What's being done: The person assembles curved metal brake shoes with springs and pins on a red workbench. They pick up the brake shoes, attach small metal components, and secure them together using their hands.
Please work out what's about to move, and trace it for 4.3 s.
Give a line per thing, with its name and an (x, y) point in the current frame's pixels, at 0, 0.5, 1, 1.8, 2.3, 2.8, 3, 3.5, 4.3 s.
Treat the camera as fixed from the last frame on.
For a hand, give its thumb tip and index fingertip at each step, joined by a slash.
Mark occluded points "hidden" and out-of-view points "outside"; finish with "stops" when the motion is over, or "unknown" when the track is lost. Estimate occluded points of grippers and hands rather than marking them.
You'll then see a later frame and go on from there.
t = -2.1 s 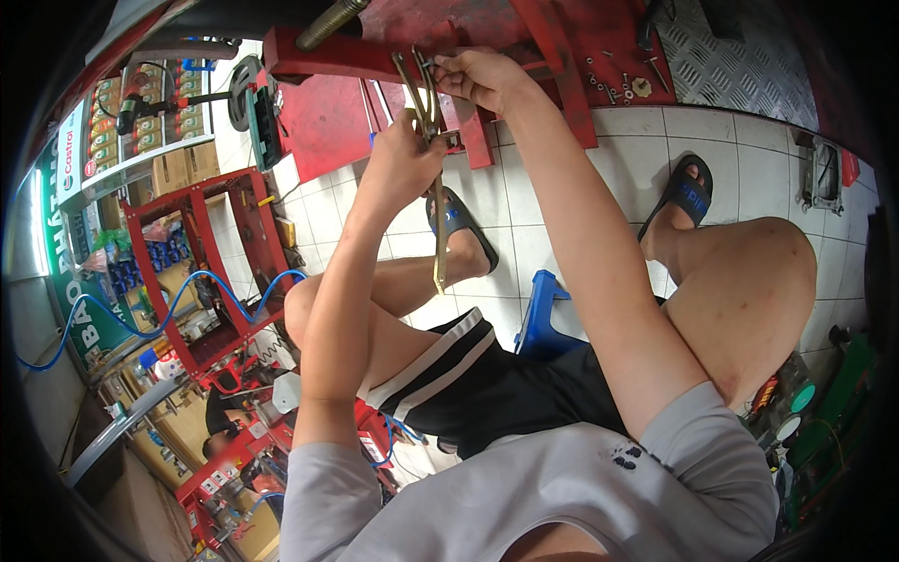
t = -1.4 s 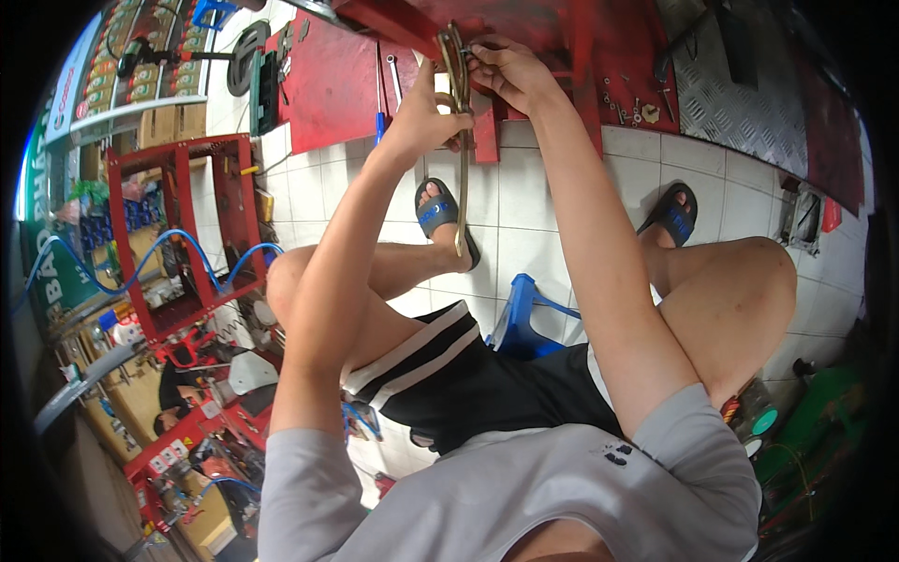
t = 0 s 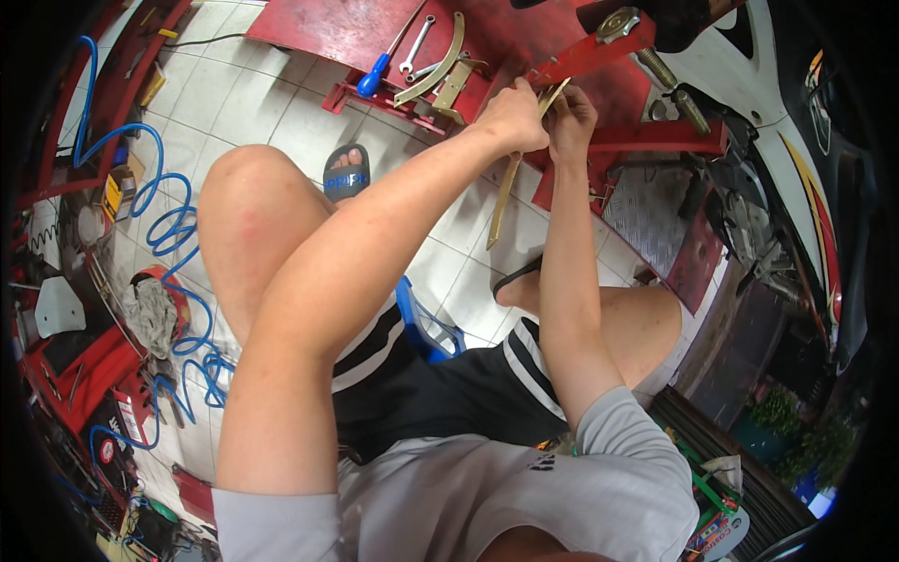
curved brass-coloured metal bar: (515, 157) (508, 149) (516, 136) stops
small metal washer: hidden hidden hidden hidden hidden hidden (585, 116) (555, 91) (530, 60)
left hand: (528, 134)/(515, 94) (519, 129)/(504, 96) (518, 70)/(514, 55) (488, 160)/(485, 135) (467, 162)/(475, 134) (537, 124)/(541, 114) (581, 118)/(586, 104) (545, 87)/(542, 78) (529, 54)/(521, 47)
right hand: (553, 90)/(553, 87) (552, 86)/(550, 86) (542, 102)/(537, 84) (588, 198)/(589, 190) (582, 181)/(579, 186) (568, 160)/(567, 155) (591, 118)/(584, 115) (570, 99)/(558, 97) (559, 91)/(558, 80)

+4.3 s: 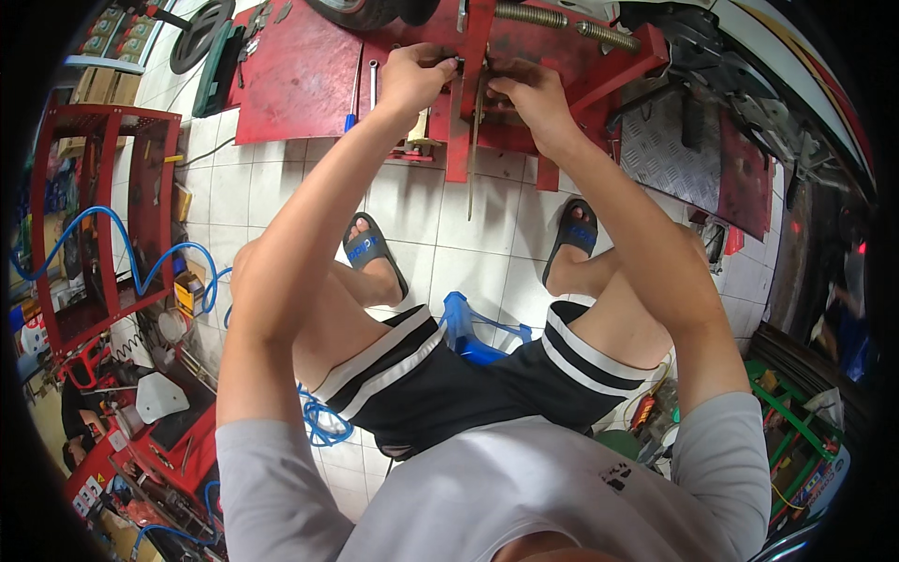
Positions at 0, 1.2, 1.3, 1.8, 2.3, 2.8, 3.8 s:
left hand: (453, 60)/(448, 55) (435, 31)/(446, 30) (435, 32)/(445, 32) (442, 33)/(455, 36) (458, 54)/(453, 60) (458, 54)/(457, 53) (432, 79)/(416, 75)
right hand: (492, 82)/(488, 71) (496, 78)/(489, 66) (496, 77)/(489, 65) (500, 78)/(491, 65) (500, 80)/(492, 65) (512, 80)/(493, 68) (571, 202)/(577, 212)

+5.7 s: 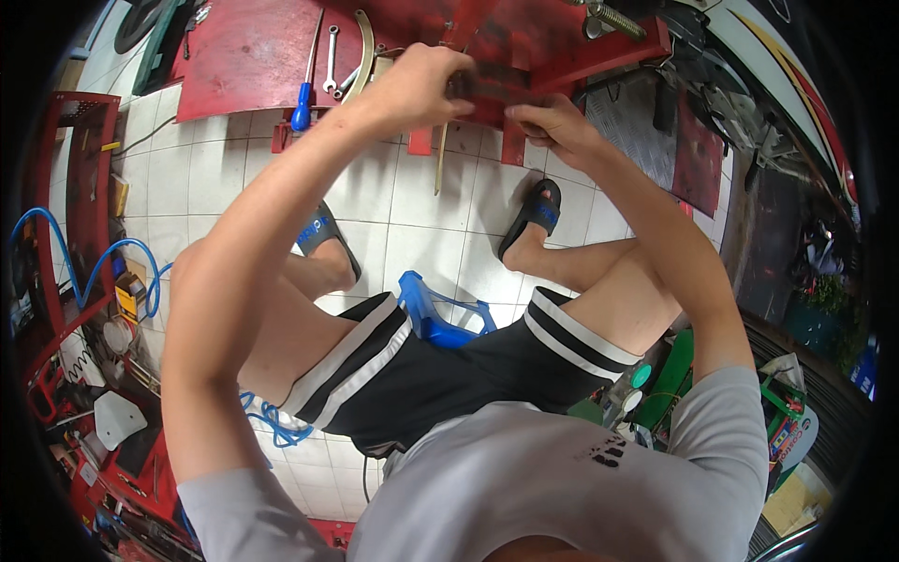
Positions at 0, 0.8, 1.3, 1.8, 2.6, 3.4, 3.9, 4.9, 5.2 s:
curved brass-coloured metal bar: (442, 133) (442, 133) (442, 133) (442, 133) (442, 133) (442, 133) (453, 117) (472, 130) (470, 131)
small metal nut: hidden (432, 45) (435, 45) (439, 26) (438, 43) (430, 49) (433, 44) (424, 44) (422, 42)
left hand: (462, 96)/(464, 83) (433, 48)/(429, 38) (436, 43)/(430, 44) (432, 16)/(425, 17) (438, 37)/(432, 44) (430, 39)/(425, 47) (436, 37)/(432, 47) (429, 33)/(427, 37) (424, 40)/(420, 41)
right hand: (511, 111)/(512, 117) (476, 40)/(461, 32) (482, 46)/(466, 38) (487, 45)/(472, 38) (485, 43)/(471, 33) (492, 28)/(465, 30) (444, 94)/(441, 80) (454, 92)/(449, 64) (454, 92)/(447, 64)

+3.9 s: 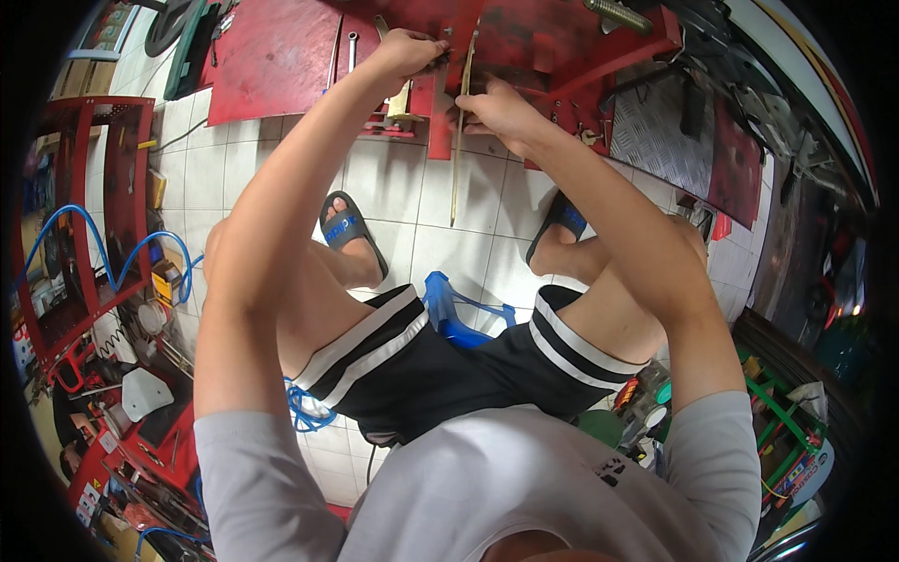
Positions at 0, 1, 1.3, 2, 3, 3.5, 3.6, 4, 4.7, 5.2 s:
curved brass-coloured metal bar: (459, 124) (467, 138) (467, 139) (469, 137) (465, 142) stops
small metal nut: (445, 49) (436, 50) (435, 48) (441, 26) (445, 44) (435, 47) (432, 50) hidden hidden hidden
left hand: (447, 42)/(446, 52) (439, 39)/(439, 42) (435, 45)/(433, 46) (440, 13)/(446, 15) (445, 42)/(445, 43) (438, 48)/(436, 36) (439, 48)/(442, 34) (432, 46)/(432, 35) (428, 51)/(434, 49) (440, 49)/(450, 38)
right hand: (455, 99)/(455, 85) (455, 99)/(455, 70) (455, 100)/(454, 69) (463, 97)/(459, 74) (461, 107)/(459, 60) (458, 103)/(458, 60) (454, 106)/(452, 61) (457, 103)/(462, 58) (456, 109)/(454, 64) (454, 109)/(455, 78)

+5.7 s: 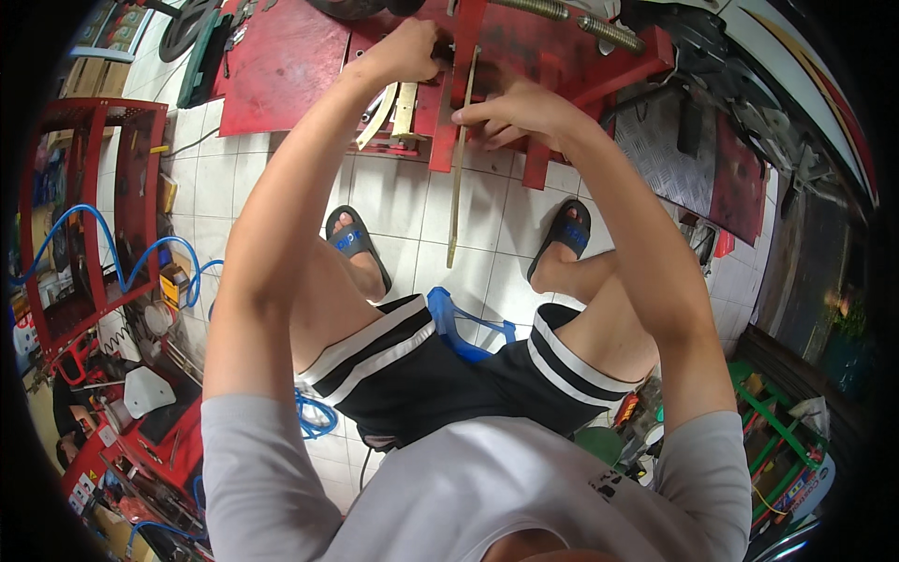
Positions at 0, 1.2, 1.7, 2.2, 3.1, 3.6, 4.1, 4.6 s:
curved brass-coloured metal bar: (459, 149) (466, 146) (458, 129) (465, 154) stops
curved brass-coloured metal bar: (386, 101) (386, 101) (386, 101) (386, 101) (398, 81) (386, 80) (380, 83) (503, 214)
left hand: (442, 65)/(449, 44) (451, 47)/(455, 31) (438, 64)/(440, 50) (461, 137)/(464, 112) (388, 96)/(387, 91) (392, 83)/(381, 83) (360, 114)/(363, 105) (518, 222)/(528, 124)
right hand: (458, 117)/(473, 67) (486, 52)/(483, 51) (478, 85)/(477, 77) (634, 155)/(629, 136) (603, 140)/(608, 134) (600, 141)/(602, 129) (577, 163)/(568, 144) (601, 114)/(572, 103)

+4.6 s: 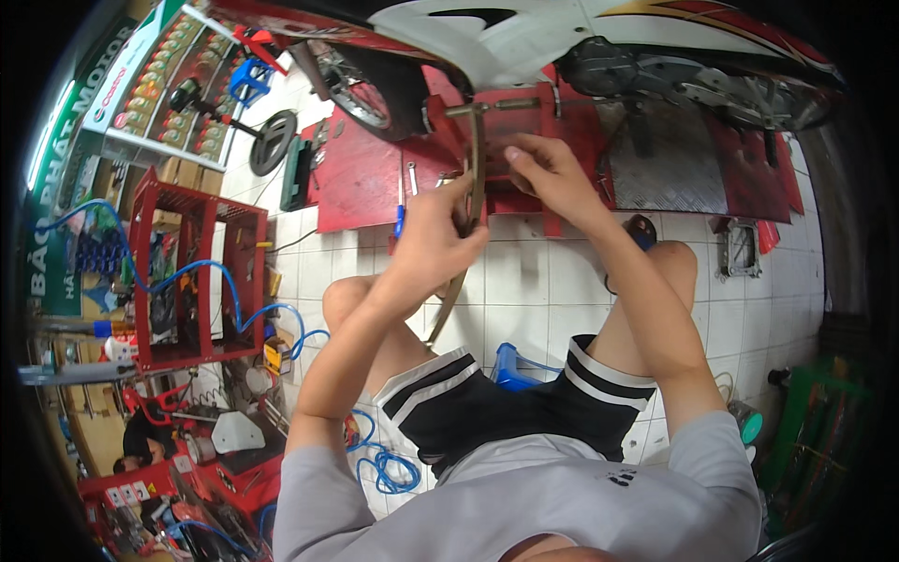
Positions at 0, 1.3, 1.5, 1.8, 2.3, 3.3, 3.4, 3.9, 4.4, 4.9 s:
curved brass-coloured metal bar: (471, 232) (562, 313) (574, 322) (578, 319) (588, 301) (587, 309) (586, 308) (583, 306) (586, 292) (551, 230)
left hand: (480, 235)/(475, 181) (564, 278)/(571, 282) (570, 288)/(577, 294) (572, 286)/(580, 293) (571, 265)/(585, 271) (578, 272)/(582, 277) (577, 270)/(582, 275) (575, 268)/(578, 275) (573, 251)/(577, 253) (547, 206)/(555, 190)
right hand: (504, 157)/(500, 159) (599, 185)/(614, 194) (600, 202)/(610, 203) (585, 215)/(589, 210) (577, 204)/(585, 200) (601, 204)/(601, 197) (601, 205)/(602, 197) (594, 204)/(594, 198) (590, 194)/(597, 185) (564, 176)/(561, 171)

